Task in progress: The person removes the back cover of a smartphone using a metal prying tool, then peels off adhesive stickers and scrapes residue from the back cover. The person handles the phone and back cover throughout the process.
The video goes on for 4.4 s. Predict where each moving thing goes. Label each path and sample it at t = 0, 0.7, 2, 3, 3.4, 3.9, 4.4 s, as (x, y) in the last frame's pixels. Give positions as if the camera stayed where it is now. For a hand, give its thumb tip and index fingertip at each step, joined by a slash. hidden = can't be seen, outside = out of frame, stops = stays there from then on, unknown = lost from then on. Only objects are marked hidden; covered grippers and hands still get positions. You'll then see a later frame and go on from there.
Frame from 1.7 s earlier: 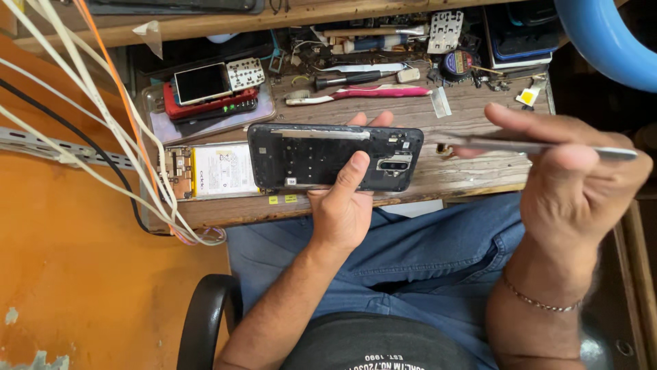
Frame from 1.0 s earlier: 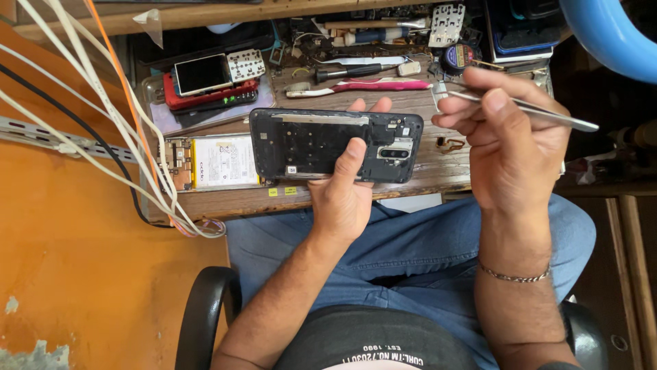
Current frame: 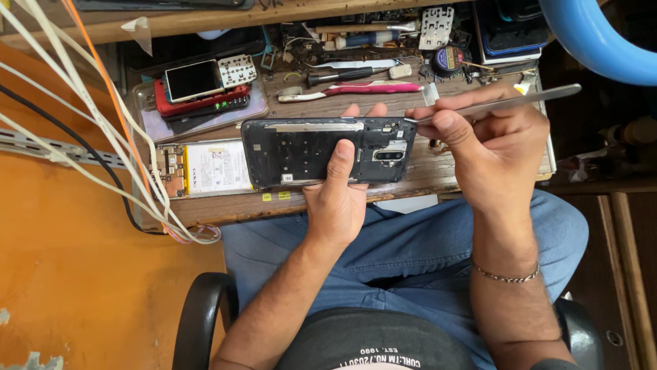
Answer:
metal tweezers: (497, 105) (503, 101) (496, 111) (497, 106) (492, 121) (484, 124) (490, 114)
right hand: (439, 112)/(444, 106) (435, 111)/(447, 116) (424, 117)/(439, 119) (431, 118)/(440, 118) (423, 120)/(438, 123) (418, 119)/(430, 125) (424, 120)/(435, 123)

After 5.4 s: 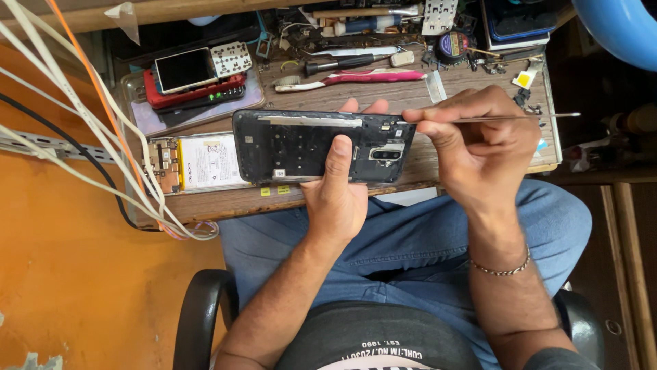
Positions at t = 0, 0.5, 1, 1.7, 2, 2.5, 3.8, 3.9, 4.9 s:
metal tweezers: (493, 118) (481, 124) (477, 121) (431, 132) (428, 145) (407, 145) (424, 144) (421, 143) (437, 123)
left hand: (342, 139)/(352, 104) (337, 138)/(346, 102) (336, 140)/(346, 104) (354, 144)/(358, 104) (362, 143)/(365, 106) (355, 141)/(357, 103) (369, 142)/(372, 105) (368, 140)/(370, 104) (366, 149)/(365, 107)
right hand: (423, 116)/(439, 116) (417, 114)/(430, 114) (414, 113)/(428, 113) (415, 124)/(409, 106) (414, 123)/(413, 113) (406, 117)/(405, 107) (420, 118)/(415, 112) (420, 117)/(412, 112) (410, 122)/(426, 116)

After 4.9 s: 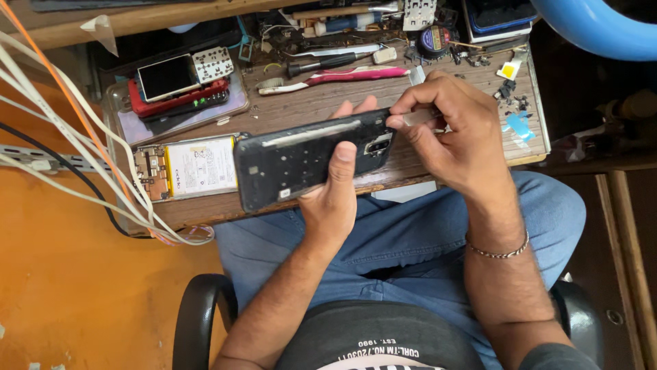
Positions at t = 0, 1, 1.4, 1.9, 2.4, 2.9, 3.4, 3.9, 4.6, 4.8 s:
black smartphone back cover: (313, 157) (321, 155) (308, 154) (314, 156) (319, 147) (313, 148) (320, 156) (320, 155) (304, 147) (298, 147)
metal tweezers: (418, 118) (447, 108) (460, 103) (411, 131) (393, 128) (434, 118) (445, 88) (454, 82) (530, 90) (470, 89)
left hand: (348, 147)/(347, 105) (352, 144)/(350, 105) (330, 146)/(336, 106) (346, 143)/(350, 105) (346, 139)/(352, 104) (337, 140)/(345, 105) (350, 147)/(354, 108) (355, 152)/(358, 117) (319, 142)/(327, 101) (314, 145)/(323, 102)
right hand: (392, 118)/(407, 111) (409, 97)/(419, 104) (408, 120)/(433, 115) (402, 117)/(398, 111) (411, 117)/(397, 109) (404, 117)/(398, 111) (407, 121)/(403, 110) (404, 125)/(406, 115) (495, 69)/(460, 58) (442, 83)/(428, 65)

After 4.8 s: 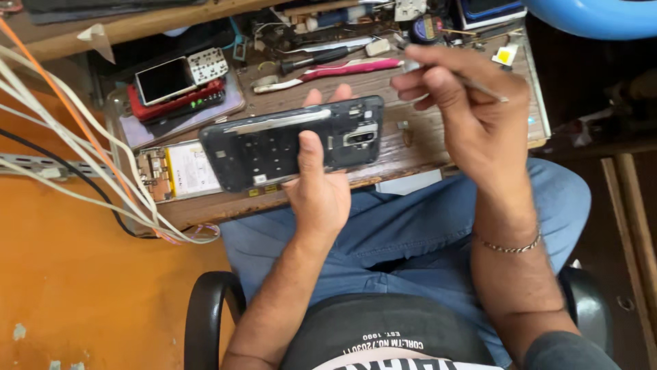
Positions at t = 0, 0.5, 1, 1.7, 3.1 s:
black smartphone back cover: (293, 143) (275, 156) (281, 155) (321, 145) (339, 157)
metal tweezers: (460, 79) (437, 118) (434, 116) (429, 115) (474, 86)
small copper flex cable: (406, 132) (410, 129) (409, 123) (368, 96) (368, 96)
left hand: (307, 140)/(316, 97) (291, 149)/(299, 108) (295, 147)/(306, 107) (349, 143)/(346, 109) (379, 148)/(332, 134)
right hand: (431, 74)/(418, 56) (415, 137)/(416, 117) (413, 136)/(416, 115) (383, 149)/(384, 107) (535, 92)/(464, 55)

